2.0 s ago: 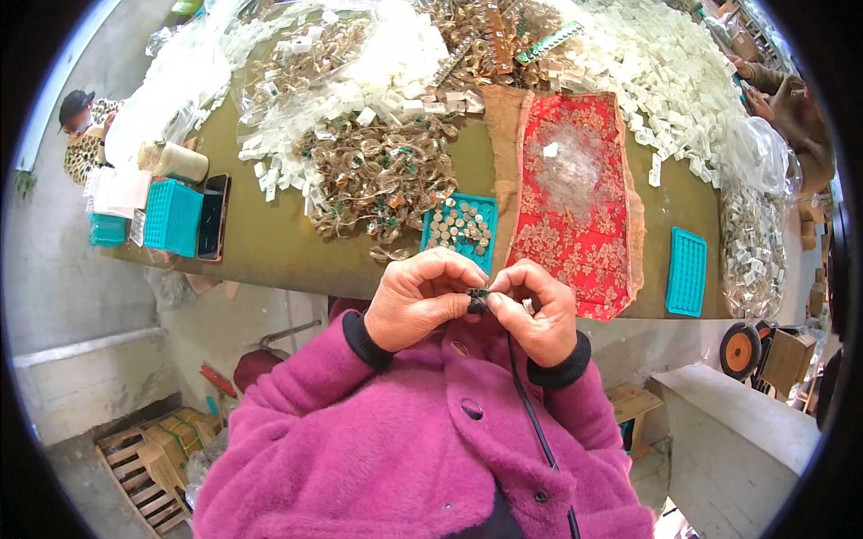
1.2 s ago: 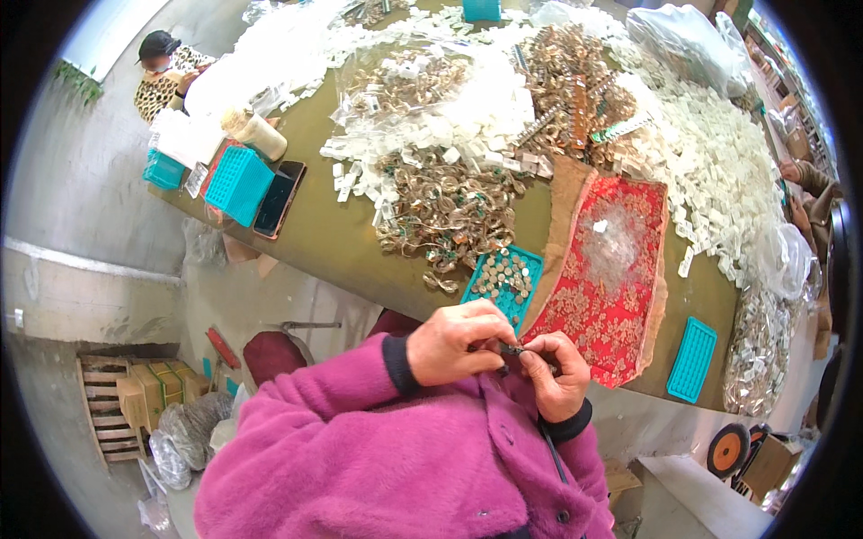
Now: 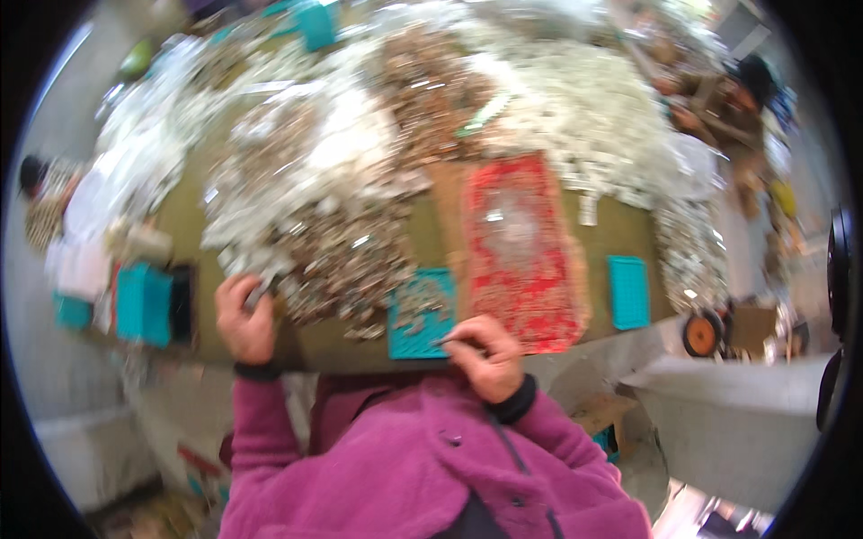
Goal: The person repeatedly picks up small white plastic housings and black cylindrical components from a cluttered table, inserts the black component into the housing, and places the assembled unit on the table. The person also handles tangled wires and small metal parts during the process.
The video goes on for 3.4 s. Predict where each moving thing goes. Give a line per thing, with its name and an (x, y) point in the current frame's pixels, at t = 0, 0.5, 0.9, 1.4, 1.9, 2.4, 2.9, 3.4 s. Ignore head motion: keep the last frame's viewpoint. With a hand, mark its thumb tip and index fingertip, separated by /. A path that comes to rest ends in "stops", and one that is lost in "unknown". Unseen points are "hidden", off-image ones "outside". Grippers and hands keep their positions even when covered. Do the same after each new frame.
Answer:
coiled copper LED wire with small circuit board: (446, 342) (439, 343) (425, 355) (424, 358) (423, 361) (422, 365) (422, 375) (418, 371)
white hinged plastic battery housing: (254, 296) (372, 350) (408, 349) (398, 355) (397, 348) (400, 354) (395, 357) (401, 346)
left hand: (259, 297)/(254, 281) (363, 348)/(369, 335) (412, 363)/(416, 335) (405, 367)/(407, 342) (401, 359)/(403, 333) (407, 364)/(406, 340) (402, 370)/(410, 351) (402, 362)/(414, 344)
right hand: (449, 348)/(451, 341) (445, 351)/(447, 340) (431, 357)/(433, 346) (425, 367)/(416, 354) (429, 355)/(428, 348) (426, 355)/(430, 357) (453, 332)/(461, 304) (450, 322)/(455, 305)

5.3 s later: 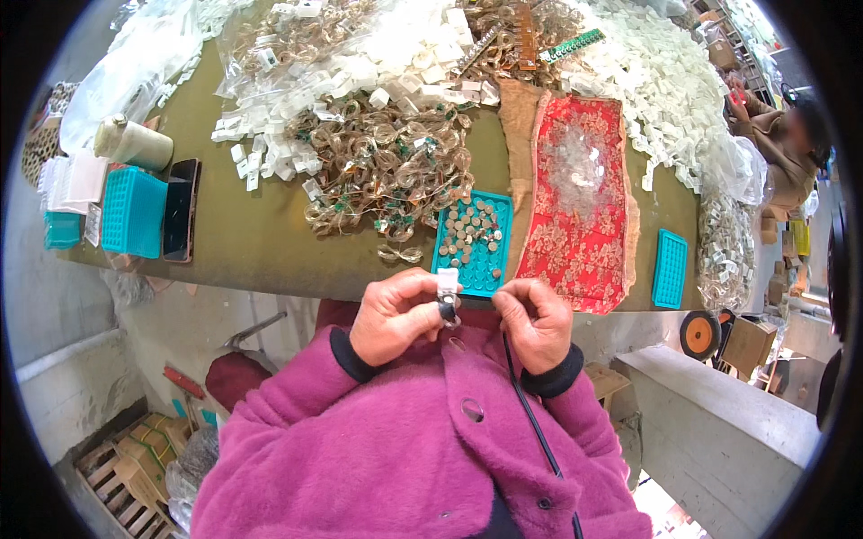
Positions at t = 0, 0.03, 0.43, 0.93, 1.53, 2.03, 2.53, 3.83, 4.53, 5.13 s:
coiled copper LED wire with small circuit board: (452, 322) (450, 319) (460, 326) (470, 330) (468, 327) (473, 324) (479, 320) (477, 306) (453, 326) (457, 317)
white hinged plastic battery housing: (448, 286) (444, 283) (451, 276) (463, 285) (467, 296) (464, 296) (476, 307) (478, 288) (473, 296) (483, 294)
left hand: (444, 309)/(457, 291) (442, 306)/(457, 289) (443, 292)/(462, 284) (449, 308)/(468, 291) (454, 320)/(469, 303) (454, 314)/(465, 283) (453, 311)/(470, 291) (467, 299)/(472, 280) (462, 302)/(461, 280) (474, 292)/(473, 279)
right hand: (495, 295)/(500, 293) (498, 293)/(503, 288) (502, 279)/(506, 270) (482, 320)/(477, 306) (474, 318)/(490, 293) (477, 307)/(466, 312) (488, 300)/(476, 316) (568, 280)/(572, 275) (556, 259)/(557, 243) (555, 260)/(560, 263)

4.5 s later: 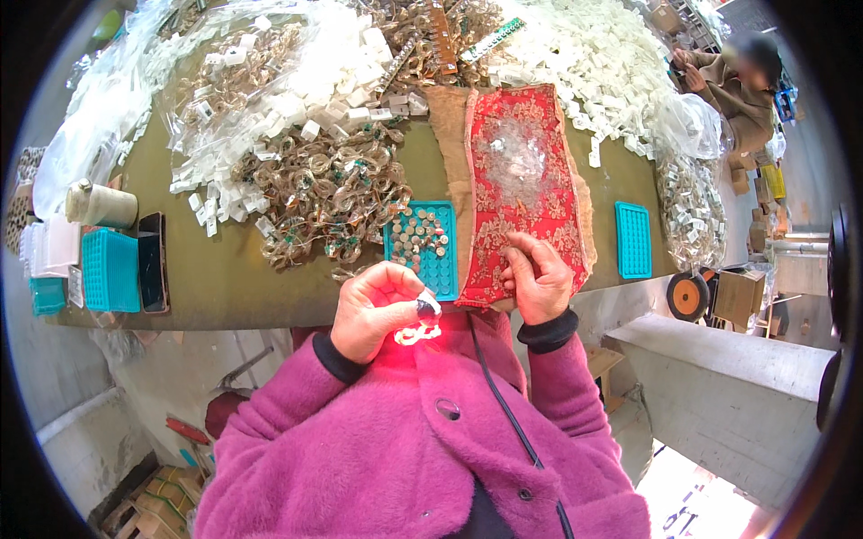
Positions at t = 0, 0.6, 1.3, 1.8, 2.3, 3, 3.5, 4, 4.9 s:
coiled copper LED wire with small circuit board: (415, 334) (416, 325) (428, 320) (443, 318) (439, 313) (447, 309) (459, 311) (454, 309) (444, 315)
white hinged plastic battery housing: (429, 302) (437, 298) (449, 294) (463, 289) (460, 281) (468, 276) (481, 279) (478, 277) (473, 284)
left hand: (420, 310)/(415, 289) (428, 298)/(426, 286) (437, 289)/(440, 278) (449, 283)/(453, 274) (447, 277)/(454, 265) (453, 276)/(458, 262) (460, 275)/(466, 259) (459, 271)/(465, 259) (460, 275)/(469, 266)
right hand: (511, 252)/(508, 236) (510, 253)/(515, 255) (522, 261)/(525, 258) (510, 268)/(506, 258) (539, 243)/(542, 245) (529, 250)/(530, 244) (492, 275)/(496, 267) (492, 281)/(495, 273) (485, 289)/(488, 284)

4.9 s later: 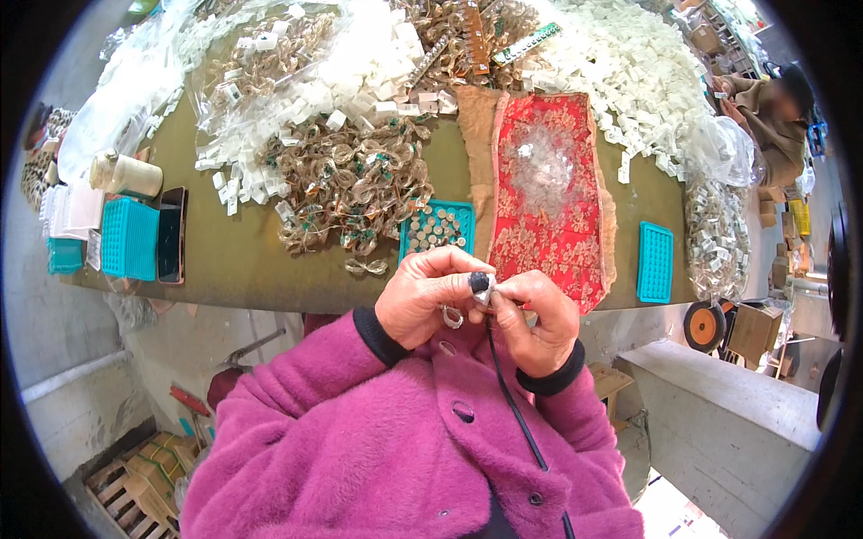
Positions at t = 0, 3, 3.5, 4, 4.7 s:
right hand: (497, 296)/(500, 292) (528, 270)/(532, 264) (545, 267)/(555, 252) (492, 252)/(498, 236) (384, 286)/(384, 257)

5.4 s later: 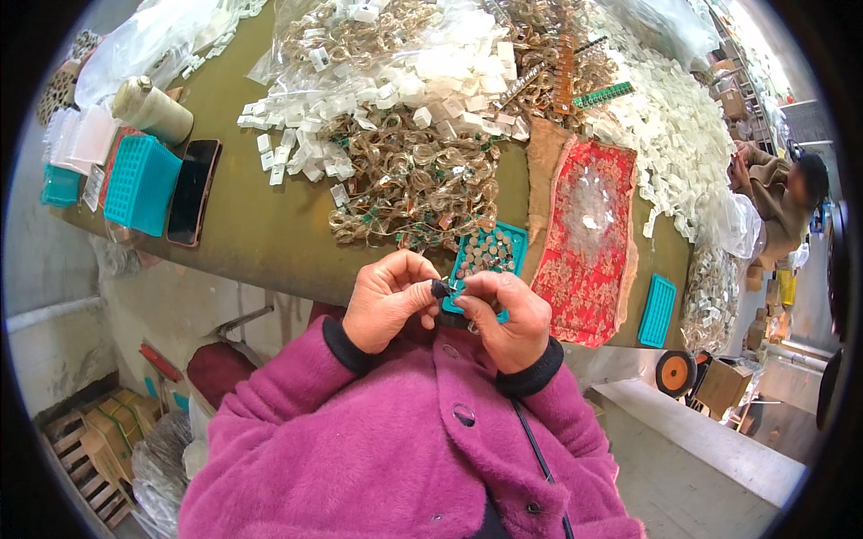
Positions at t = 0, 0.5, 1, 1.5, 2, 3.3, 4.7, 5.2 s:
coiled copper LED wire with green circuit board: (461, 296) (489, 330) (503, 346) (498, 345) (494, 348) (497, 350) (503, 338) (466, 324)
white hinged plastic battery housing: hidden hidden hidden hidden (296, 176) (474, 304) (470, 294) (428, 296)
left hand: (438, 290)/(440, 279) (459, 312)/(474, 301) (473, 321)/(482, 307) (278, 178)/(281, 161) (295, 180)/(293, 160) (470, 316)/(481, 292) (474, 306)/(476, 282) (431, 309)/(443, 289)
right hand: (463, 301)/(472, 278) (484, 317)/(485, 310) (493, 314)/(496, 301) (488, 309)/(489, 301) (482, 311)/(484, 303) (493, 315)/(494, 304) (503, 299)/(500, 306) (502, 290)/(518, 266)

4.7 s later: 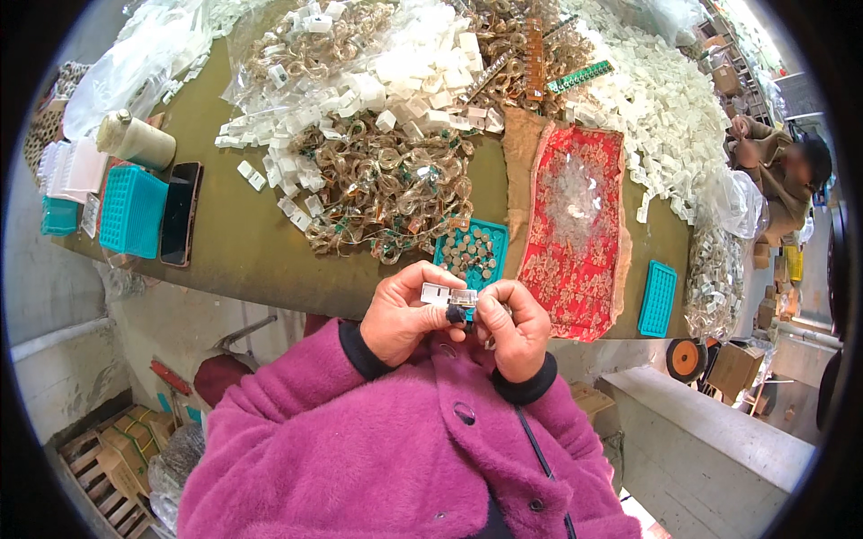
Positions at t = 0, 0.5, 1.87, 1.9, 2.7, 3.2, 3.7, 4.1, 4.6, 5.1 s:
coiled copper LED wire with green circuit board: (485, 340) (447, 327) (453, 329) (453, 330) (442, 336) (448, 343) (453, 351) (464, 357) (487, 390) (518, 373)
white hinged plastic battery housing: (449, 296) (407, 301) (448, 295) (446, 294) (442, 293) (451, 284) (463, 305) (466, 319) (470, 333) (495, 330)
left hand: (453, 308)/(455, 284) (410, 313)/(422, 292) (444, 315)/(460, 302) (443, 315)/(460, 302) (436, 311)/(453, 301) (439, 301)/(459, 283) (449, 324)/(466, 305) (455, 339)/(468, 319) (461, 346)/(473, 315) (475, 334)/(497, 322)
right hand: (484, 300)/(481, 306) (487, 288)/(501, 263) (473, 320)/(476, 303) (475, 318)/(478, 302) (489, 292)/(495, 280) (486, 297)/(492, 289) (471, 326)/(474, 316) (480, 330)/(481, 306) (468, 345)/(458, 351) (507, 332)/(494, 338)

